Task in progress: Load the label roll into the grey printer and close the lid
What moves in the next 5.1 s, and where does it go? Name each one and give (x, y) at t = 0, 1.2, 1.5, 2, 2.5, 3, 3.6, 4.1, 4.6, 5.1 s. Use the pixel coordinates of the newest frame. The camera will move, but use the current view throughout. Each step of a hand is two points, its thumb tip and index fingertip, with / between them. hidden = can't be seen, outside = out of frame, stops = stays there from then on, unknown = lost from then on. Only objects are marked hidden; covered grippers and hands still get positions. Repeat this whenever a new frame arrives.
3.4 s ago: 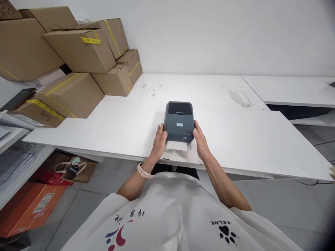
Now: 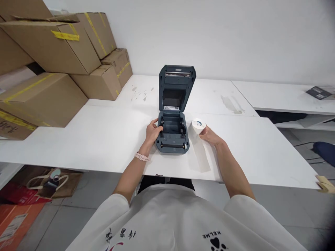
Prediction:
grey label printer with hinged lid: (174, 111) (175, 107) (175, 102) (175, 98) (175, 104) (175, 105) (176, 106) (174, 122) stops
white label roll: (198, 127) (201, 127) (186, 109) (173, 114) (173, 120) (173, 121) (173, 121) hidden hidden hidden
left hand: (162, 129)/(159, 119) (163, 122)/(161, 114) (163, 123)/(162, 115) (164, 123)/(163, 115) (164, 123)/(163, 115) (164, 123)/(163, 114) (189, 150)/(185, 133) (180, 140)/(182, 133) (174, 131)/(167, 120) (173, 131)/(168, 120)
right hand: (196, 136)/(193, 120) (197, 134)/(195, 124) (187, 122)/(180, 105) (178, 123)/(172, 113) (171, 123)/(167, 115) (191, 68)/(186, 63) (200, 61)/(185, 69) (178, 128)/(175, 115) (180, 127)/(178, 124) (180, 128)/(180, 121)

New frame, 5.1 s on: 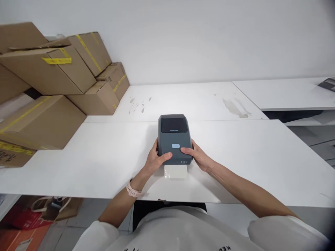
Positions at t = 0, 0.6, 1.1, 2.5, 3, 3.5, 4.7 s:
grey label printer with hinged lid: (174, 140) (175, 140) (175, 141) (172, 139) (173, 139) (174, 142) (174, 118)
left hand: (173, 153)/(167, 138) (173, 152)/(169, 139) (171, 153)/(169, 141) (158, 137)/(160, 131) (157, 137)/(160, 131) (164, 151)/(158, 136) (161, 140)/(159, 129)
right hand: (180, 148)/(180, 137) (180, 147)/(180, 138) (180, 147)/(180, 139) (176, 154)/(172, 146) (175, 156)/(173, 149) (192, 154)/(190, 139) (170, 144)/(165, 131)

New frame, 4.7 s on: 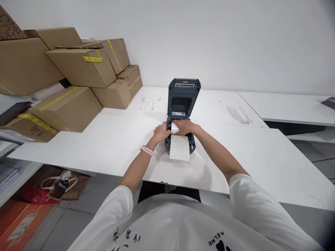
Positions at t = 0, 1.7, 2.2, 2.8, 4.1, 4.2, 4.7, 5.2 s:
grey label printer with hinged lid: (182, 114) (181, 116) (180, 110) (180, 116) (181, 133) stops
white label roll: (178, 128) (205, 121) (178, 126) stops
left hand: (168, 131)/(167, 123) (167, 132)/(170, 131) (169, 132)/(172, 129) (168, 132)/(171, 127) (171, 130)/(165, 126) (177, 134)/(171, 129) (178, 137)/(175, 134) (171, 152)/(171, 156)
right hand: (176, 136)/(172, 125) (198, 128)/(194, 117) (180, 133)/(176, 123) (179, 140)/(175, 136) (189, 135)/(194, 126) (188, 137)/(192, 127) (186, 138)/(188, 128) (187, 140)/(179, 137)

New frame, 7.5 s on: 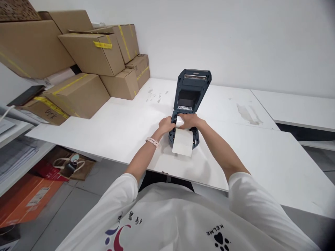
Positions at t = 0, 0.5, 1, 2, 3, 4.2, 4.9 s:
grey label printer with hinged lid: (187, 109) (186, 111) (187, 110) (186, 109) (187, 109) (186, 127) (185, 127)
white label roll: (183, 122) (218, 122) (211, 136) (183, 123) stops
left hand: (173, 126)/(173, 122) (177, 125)/(173, 121) (173, 126)/(173, 123) (173, 126)/(173, 121) (182, 131)/(172, 121) (181, 128)/(179, 126) (185, 151)/(176, 156)
right hand: (180, 129)/(177, 116) (211, 126)/(207, 113) (207, 141)/(207, 129) (180, 128)/(178, 117) (205, 102)/(205, 91) (192, 131)/(194, 123) (188, 129)/(202, 115)

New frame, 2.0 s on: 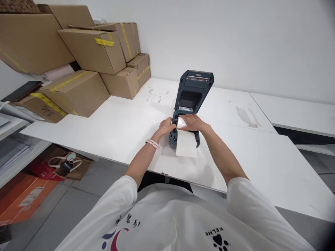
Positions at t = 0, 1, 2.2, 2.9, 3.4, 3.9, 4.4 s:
grey label printer with hinged lid: (188, 109) (189, 110) (187, 127) (186, 128) (187, 128) (189, 118) (189, 105)
left hand: (174, 126)/(174, 121) (183, 132)/(173, 121) (182, 129)/(180, 126) (186, 152)/(176, 157) (172, 136)/(171, 130) (175, 119)/(173, 110) (174, 127)/(173, 123)
right hand: (180, 129)/(179, 117) (208, 103)/(207, 92) (193, 132)/(195, 124) (190, 130)/(203, 116) (196, 132)/(203, 124) (212, 108)/(217, 97) (184, 115)/(185, 106)

